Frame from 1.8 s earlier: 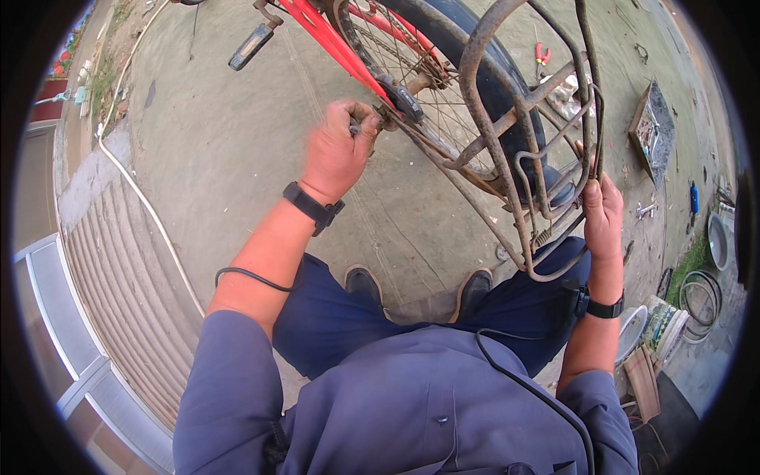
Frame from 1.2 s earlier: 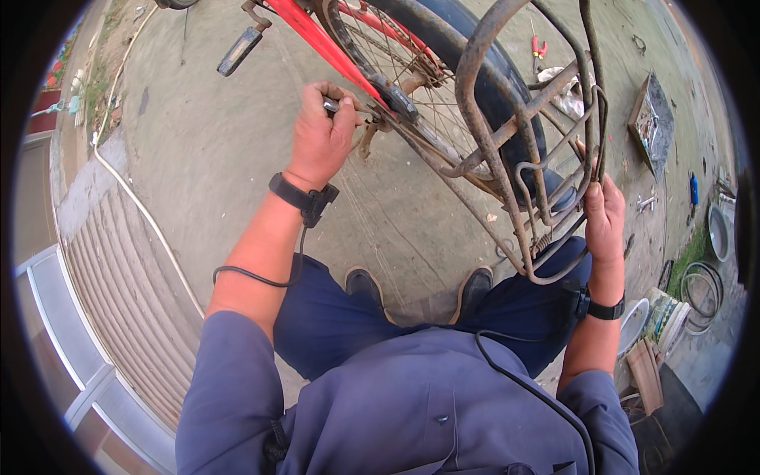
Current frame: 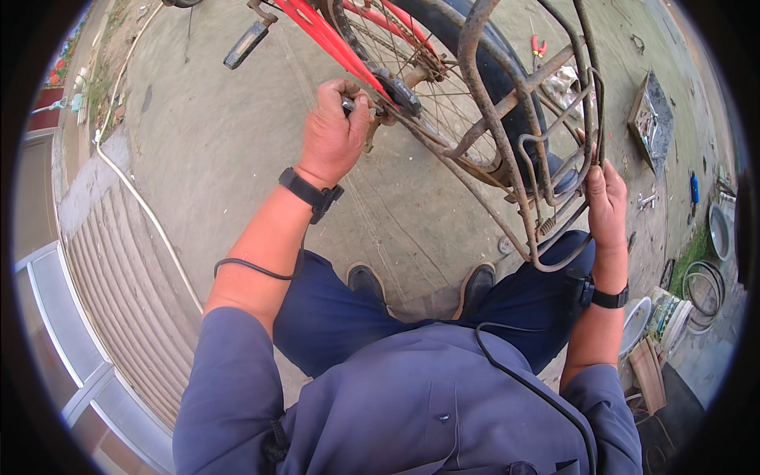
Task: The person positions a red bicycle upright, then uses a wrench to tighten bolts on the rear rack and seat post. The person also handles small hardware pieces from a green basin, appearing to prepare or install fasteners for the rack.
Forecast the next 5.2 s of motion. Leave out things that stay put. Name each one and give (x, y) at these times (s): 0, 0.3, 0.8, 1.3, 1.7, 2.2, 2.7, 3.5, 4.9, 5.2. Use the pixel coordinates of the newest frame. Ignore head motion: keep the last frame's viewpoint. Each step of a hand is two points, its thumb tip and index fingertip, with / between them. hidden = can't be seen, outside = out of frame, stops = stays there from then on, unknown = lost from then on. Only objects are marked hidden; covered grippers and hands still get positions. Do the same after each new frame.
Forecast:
silver open-end wrench: (354, 107) (350, 95) (328, 93) (353, 108) (352, 90) (331, 92) (353, 98) (349, 95) (406, 42) hidden
red bicycle: (366, 43) (366, 43) (366, 43) (366, 43) (366, 43) (366, 43) (366, 43) (366, 43) outside hidden
rusty metal bicycle rack: (532, 107) (536, 105) (526, 106) (535, 107) (538, 105) (535, 108) (535, 107) (538, 109) (613, 87) hidden
left hand: (366, 102)/(355, 93) (352, 82)/(343, 77) (305, 68)/(309, 69) (362, 99)/(351, 92) (346, 75)/(342, 72) (314, 74)/(310, 70) (361, 89)/(351, 82) (343, 81)/(335, 72) outside unknown
right hand: (588, 166)/(580, 149) (590, 162)/(581, 144) (582, 163)/(572, 153) (588, 170)/(581, 149) (590, 162)/(582, 143) (588, 166)/(580, 147) (588, 160)/(582, 142) (589, 164)/(582, 143) (679, 146)/(658, 108) unknown

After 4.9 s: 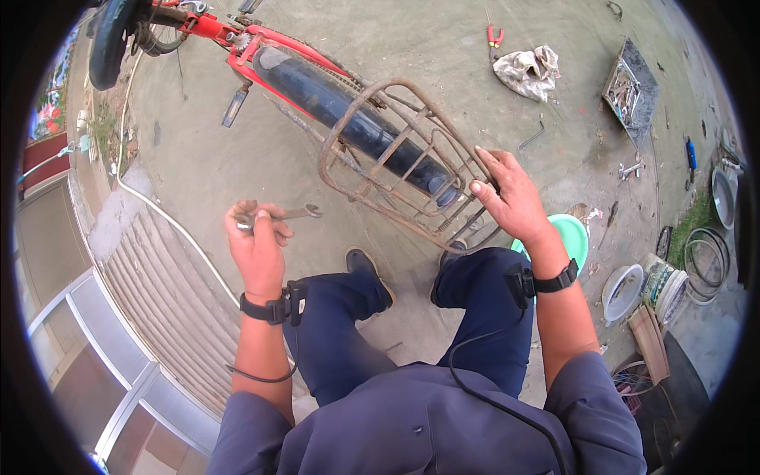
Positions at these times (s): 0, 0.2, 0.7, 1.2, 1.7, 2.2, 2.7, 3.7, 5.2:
silver open-end wrench: (283, 215) (324, 395) (125, 206) hidden outside (435, 14) (440, 27) (384, 58) (387, 75)
red bicycle: (271, 65) (236, 31) (245, 15) outside outside outside outside (278, 19) (278, 27)
rusty metal bicycle rack: (410, 164) (465, 187) (464, 146) (391, 76) (333, 26) outside (388, 4) (350, 38) (348, 57)
left hand: (259, 209)/(252, 198) (331, 388)/(313, 372) (152, 174)/(137, 146) unknown
right hand: (475, 187)/(484, 149) (542, 228)/(553, 177) (492, 47)/(475, 104) outside/(414, 61) (409, 8)/(396, 34) outside/(391, 19) (436, 19)/(439, 40) (378, 55)/(383, 66) (391, 72)/(398, 68)

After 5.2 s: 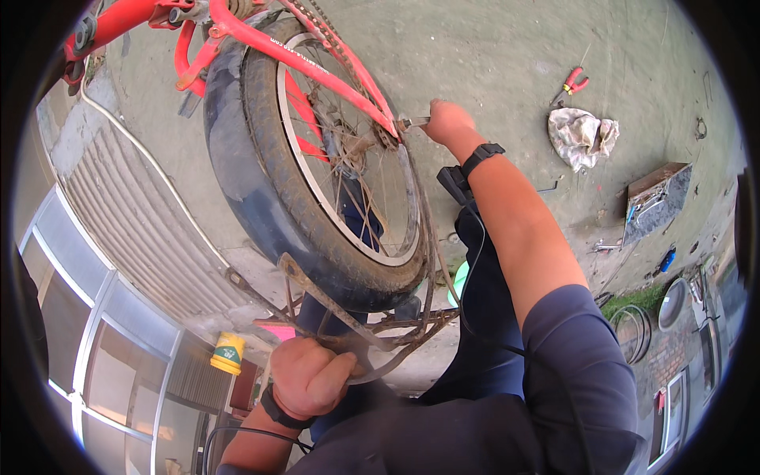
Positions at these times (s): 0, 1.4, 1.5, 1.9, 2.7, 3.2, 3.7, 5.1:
silver open-end wrench: (416, 121) (411, 152) (420, 163) (430, 167) (403, 95) (415, 155) (430, 154) (461, 137)
red bicycle: (264, 57) (255, 82) (256, 85) (254, 90) (267, 78) (257, 79) (255, 75) (249, 87)
rusty metal bicycle rack: (366, 332) (365, 352) (367, 353) (365, 354) (373, 340) (366, 351) (367, 342) (376, 370)
left hand: (346, 363)/(351, 355) (348, 373)/(347, 367) (348, 374)/(347, 368) (351, 374)/(347, 368) (358, 361)/(356, 356) (350, 373)/(346, 366) (350, 367)/(348, 360) (345, 381)/(347, 377)
right hand: (423, 124)/(435, 116) (423, 159)/(407, 152) (434, 178)/(420, 163) (450, 205)/(450, 188) (391, 46)/(396, 53) (430, 171)/(424, 171) (445, 176)/(443, 169) (482, 159)/(474, 143)

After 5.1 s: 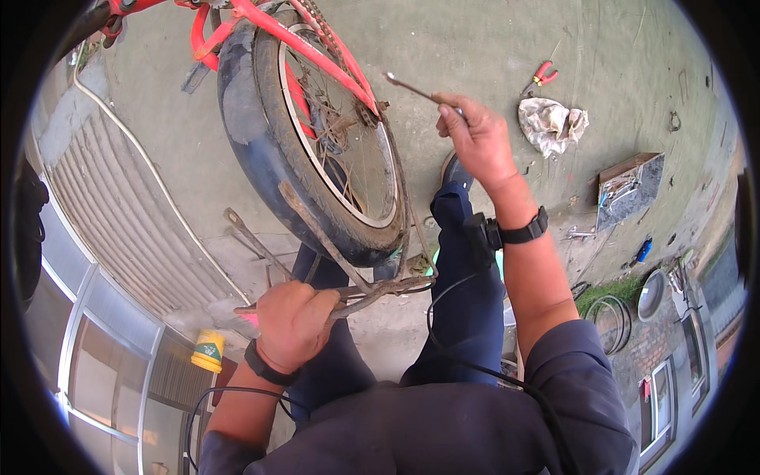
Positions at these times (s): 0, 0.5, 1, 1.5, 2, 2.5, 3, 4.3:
silver open-end wrench: (425, 95) (441, 261) (440, 293) (426, 299) (419, 304) (423, 313) (435, 298) (446, 302)
red bicycle: (268, 47) (255, 67) (251, 78) (210, 70) (205, 88) (196, 44) (184, 26) hidden
rusty metal bicycle rack: (359, 291) (377, 306) (381, 317) (366, 320) (363, 325) (344, 300) (347, 301) (337, 302)
left hand: (329, 308)/(332, 294) (344, 343)/(339, 340) (357, 352)/(338, 350) (327, 356)/(307, 349) (328, 367)/(307, 359) (280, 464)/(235, 452) (284, 380)/(298, 359) unknown
right hand: (442, 111)/(436, 100) (436, 264)/(432, 260) (440, 290)/(433, 284) (431, 296)/(421, 289) (427, 299)/(412, 295) (428, 310)/(417, 312) (443, 303)/(426, 309) (446, 304)/(422, 310)

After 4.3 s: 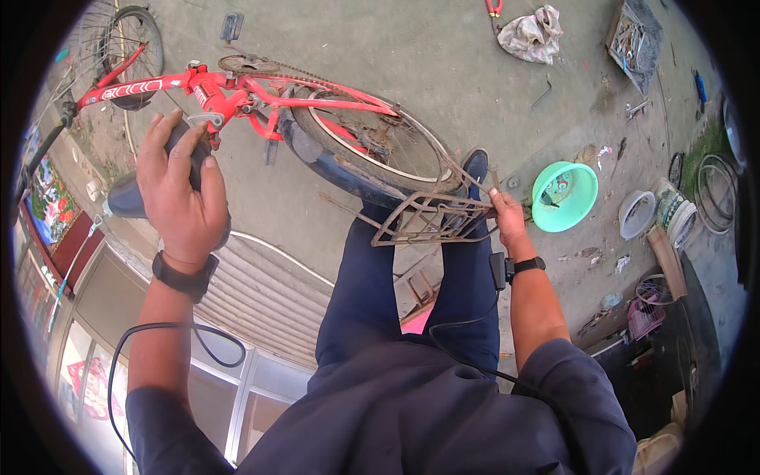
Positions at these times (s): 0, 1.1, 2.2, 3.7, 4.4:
silver open-end wrench: (495, 190) (501, 203) (505, 204) hidden hidden
red bicycle: (267, 104) (271, 113) (338, 152) (371, 131) (423, 129)
rusty metal bicycle rack: (432, 218) (435, 219) (440, 215) (480, 219) (466, 199)
left hand: (201, 161)/(199, 124) (200, 182)/(162, 132) (209, 183)/(186, 139) (439, 228)/(442, 217) (446, 197)/(445, 200)
right hand: (493, 189)/(488, 205) (506, 199)/(502, 214) (509, 202)/(503, 213) (523, 199)/(520, 213) (479, 185)/(468, 188)

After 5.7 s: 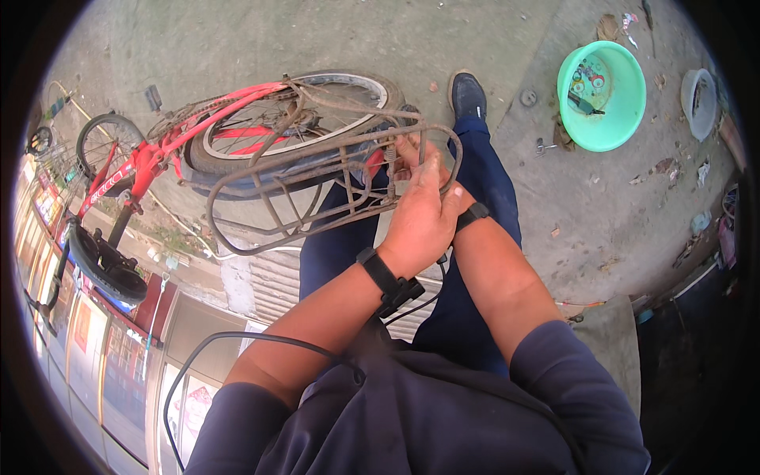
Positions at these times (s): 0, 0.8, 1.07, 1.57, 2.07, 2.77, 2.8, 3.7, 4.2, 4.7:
silver open-end wrench: hidden hidden (369, 143) (375, 166) (174, 204) (176, 253) (177, 255) (171, 265) stops
red bicycle: (196, 133) (190, 149) (138, 177) (111, 221) (118, 234) (110, 282) (111, 282) (108, 287) stops
rusty metal bicycle rack: (332, 182) (303, 201) (195, 236) (179, 247) (173, 258) (181, 259) (182, 260) (175, 267) stops
left hand: (452, 187)/(437, 154) (438, 198)/(430, 195) (300, 245)/(309, 247) (253, 286)/(261, 282) (228, 329)/(229, 309) (88, 300)/(87, 292) stops
right hand: (394, 134)/(391, 147) (398, 136)/(395, 147) (366, 143)/(364, 158) (366, 167)/(372, 178) (190, 258)/(203, 227) (175, 273)/(191, 250) (174, 272)/(192, 250) (171, 277)/(181, 264) stops

